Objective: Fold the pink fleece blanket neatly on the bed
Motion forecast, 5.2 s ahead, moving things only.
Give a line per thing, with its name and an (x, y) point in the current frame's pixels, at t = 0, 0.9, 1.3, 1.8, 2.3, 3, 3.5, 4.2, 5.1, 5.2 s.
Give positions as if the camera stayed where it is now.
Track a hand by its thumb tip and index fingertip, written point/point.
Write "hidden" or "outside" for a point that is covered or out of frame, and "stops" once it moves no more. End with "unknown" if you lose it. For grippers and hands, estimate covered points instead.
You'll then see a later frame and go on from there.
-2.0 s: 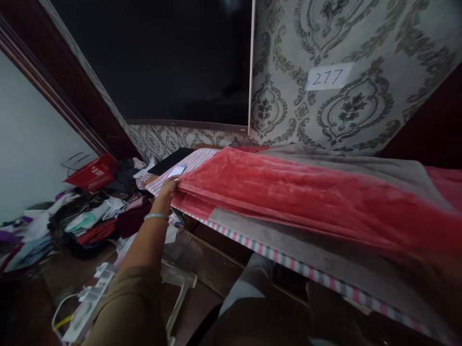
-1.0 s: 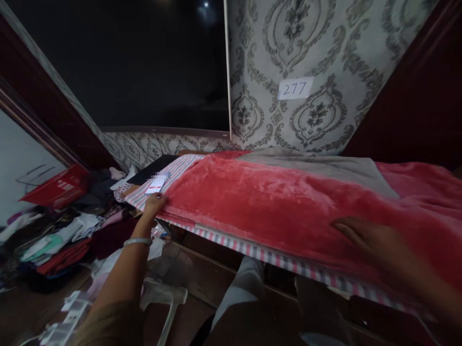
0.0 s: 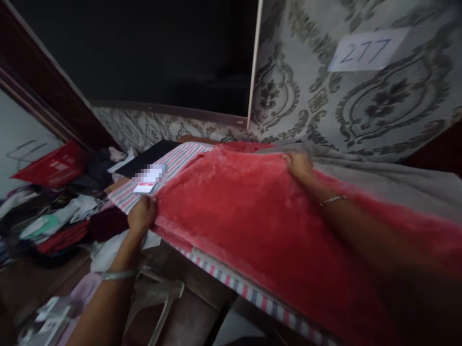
pink fleece blanket: (296, 235) (276, 220) (271, 209) (272, 206) (271, 205) (273, 206) (276, 205) (280, 212) (297, 222) (306, 230)
right hand: (281, 159)/(281, 162) (273, 167)/(274, 169) (273, 167)/(273, 171) (273, 167)/(273, 171) (273, 167)/(273, 171) (271, 167)/(272, 170) (275, 165)/(275, 170) (279, 168)/(280, 173) (238, 260)/(229, 244) (240, 255)/(230, 244)

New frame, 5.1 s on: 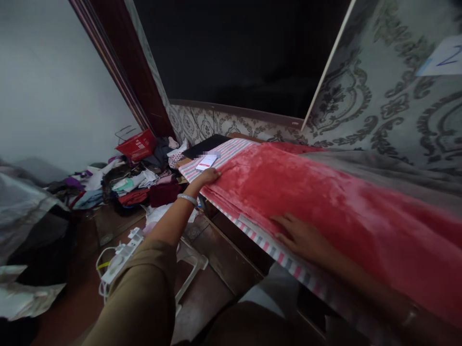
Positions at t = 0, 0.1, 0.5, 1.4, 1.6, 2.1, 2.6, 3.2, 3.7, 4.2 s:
pink fleece blanket: (343, 216) (353, 221) (385, 245) (447, 278) (431, 269) (389, 256) (376, 257) (395, 254) (369, 227) (384, 229)
right hand: (277, 232)/(269, 219) (279, 228)/(270, 220) (279, 237)/(272, 228) (391, 279)/(379, 254) (460, 290)/(437, 263) outside/(460, 202) (431, 201)/(430, 206) (393, 222)/(395, 203) outside/(455, 275) unknown

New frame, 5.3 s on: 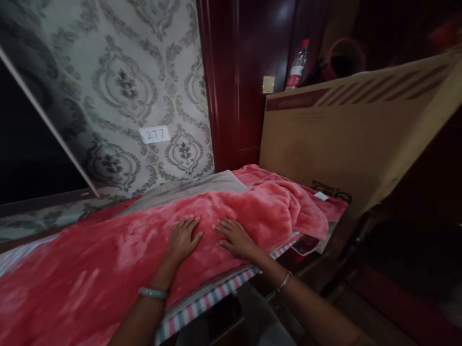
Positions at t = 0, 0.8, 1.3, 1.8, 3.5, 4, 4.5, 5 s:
pink fleece blanket: (177, 238) (192, 231) (197, 227) (198, 227) (171, 245) (168, 247) (170, 246) (179, 245)
right hand: (219, 243)/(213, 229) (297, 182)/(297, 179) (283, 178)/(286, 182) unknown

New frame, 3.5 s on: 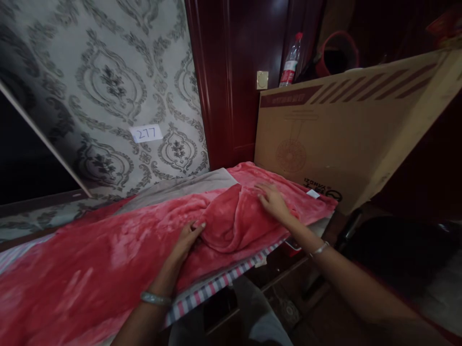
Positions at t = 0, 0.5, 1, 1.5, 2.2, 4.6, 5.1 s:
pink fleece blanket: (162, 245) (159, 247) (162, 245) (169, 246) (176, 246) (200, 227) (192, 227)
right hand: (257, 195)/(251, 186) (261, 187)/(259, 188) (247, 201)/(249, 202) (299, 178)/(297, 178) (314, 185)/(311, 180) (325, 197)/(332, 199) (337, 166)/(344, 164)

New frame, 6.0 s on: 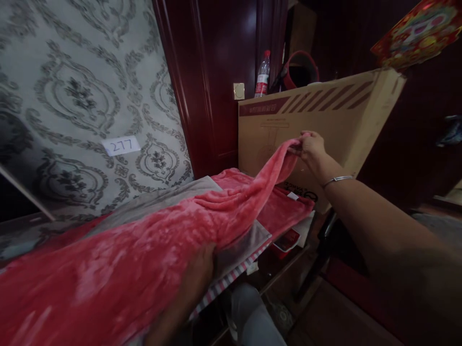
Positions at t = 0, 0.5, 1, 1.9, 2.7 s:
pink fleece blanket: (152, 255) (152, 254) (143, 269) (134, 276) (159, 219)
left hand: (206, 255)/(214, 245) (204, 259)/(214, 253) (215, 263)/(225, 254) (220, 260)/(221, 258) (119, 224)/(122, 222)
right hand: (295, 137)/(300, 132) (305, 148)/(309, 138) (307, 147)/(309, 135) (309, 149)/(314, 135) (327, 122)/(330, 109)

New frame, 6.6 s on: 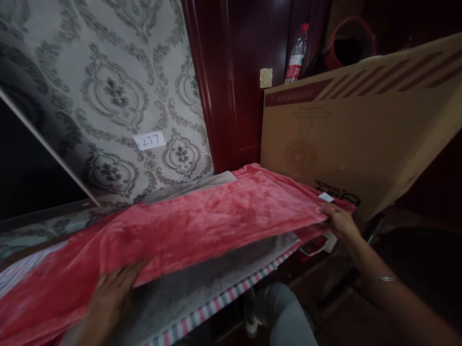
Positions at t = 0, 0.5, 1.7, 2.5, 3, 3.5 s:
pink fleece blanket: (180, 231) (195, 229) (216, 230) (206, 233) (214, 230) (207, 232)
left hand: (129, 284)/(147, 264) (175, 268)/(182, 258) (214, 193)/(211, 190) (196, 191)/(195, 195) (195, 193)/(194, 197) unknown
right hand: (313, 209)/(317, 207) (316, 217)/(320, 214) (273, 190)/(271, 182) (262, 174)/(263, 177) (259, 175)/(260, 179) (281, 189)/(281, 186)

